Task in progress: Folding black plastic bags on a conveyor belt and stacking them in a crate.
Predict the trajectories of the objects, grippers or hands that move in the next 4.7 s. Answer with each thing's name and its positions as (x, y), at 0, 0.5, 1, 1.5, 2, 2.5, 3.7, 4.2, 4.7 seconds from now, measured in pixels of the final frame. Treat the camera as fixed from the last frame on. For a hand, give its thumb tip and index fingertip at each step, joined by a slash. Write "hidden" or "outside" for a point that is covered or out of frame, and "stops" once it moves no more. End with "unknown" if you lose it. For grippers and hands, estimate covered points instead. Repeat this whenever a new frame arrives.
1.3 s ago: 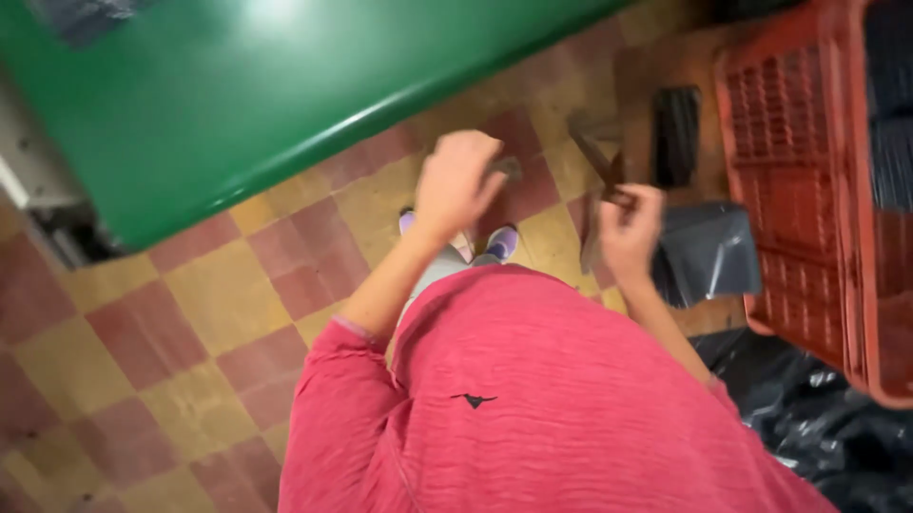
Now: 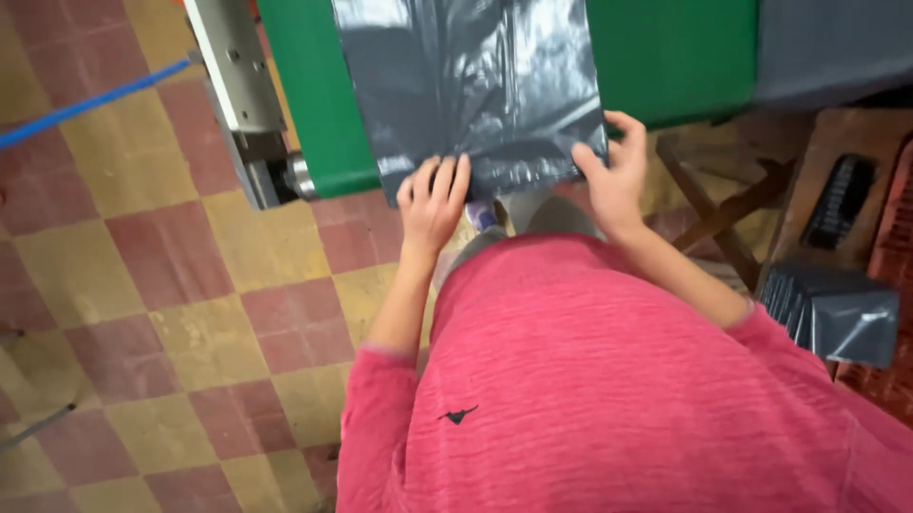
black plastic bag: (471, 78) outside outside outside (470, 4) (542, 12) (459, 67) stops
black plastic bag: (839, 46) (839, 46) (839, 46) (839, 46) (839, 46) (839, 46) outside outside outside
left hand: (451, 179)/(458, 158) (396, 76)/(385, 60) outside outside (419, 96)/(403, 63) outside/(478, 26) (737, 104)/(783, 76) outside outside
right hand: (574, 150)/(597, 121) outside/(602, 1) outside outside (539, 72)/(522, 32) (544, 75)/(534, 61) (829, 121)/(879, 87) outside unknown

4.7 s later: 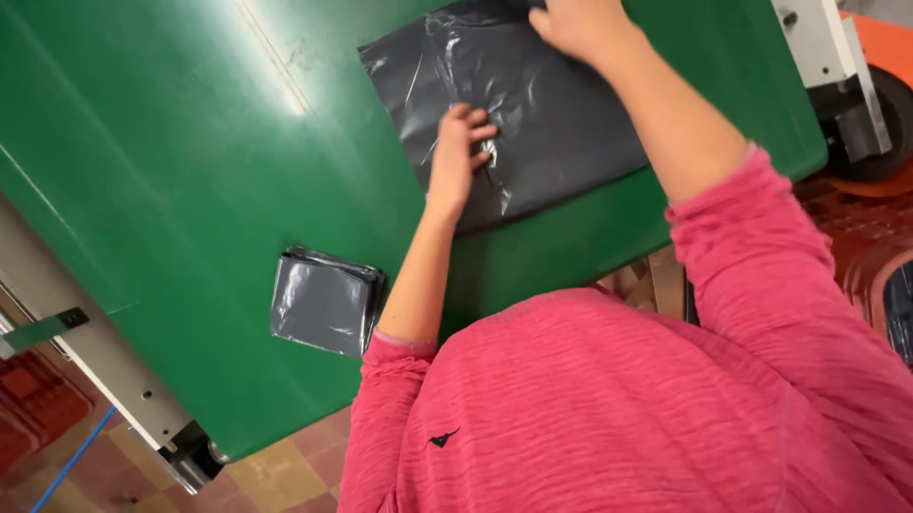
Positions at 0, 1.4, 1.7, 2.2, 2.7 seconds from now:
black plastic bag: (327, 301) (327, 301) (327, 301) (396, 243) (411, 233)
black plastic bag: (514, 114) (579, 132) (601, 126) (426, 189) (441, 183)
left hand: (454, 122)/(459, 101) (553, 133)/(526, 116) (544, 152)/(526, 141) (357, 230)/(327, 234) (383, 203)/(346, 187)

